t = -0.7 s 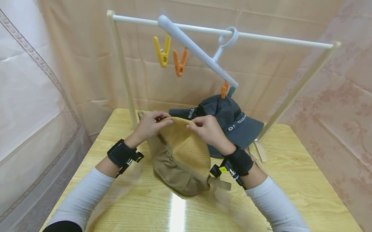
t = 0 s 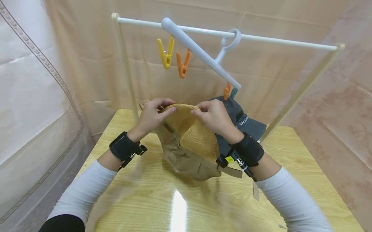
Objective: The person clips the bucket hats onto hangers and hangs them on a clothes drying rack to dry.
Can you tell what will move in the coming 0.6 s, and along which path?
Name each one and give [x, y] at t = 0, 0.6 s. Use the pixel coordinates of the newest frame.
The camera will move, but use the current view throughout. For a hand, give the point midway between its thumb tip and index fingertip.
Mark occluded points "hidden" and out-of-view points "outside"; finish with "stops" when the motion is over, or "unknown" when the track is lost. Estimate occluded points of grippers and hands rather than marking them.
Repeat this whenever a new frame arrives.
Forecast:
left hand: [176, 106] [174, 85]
right hand: [193, 113] [195, 103]

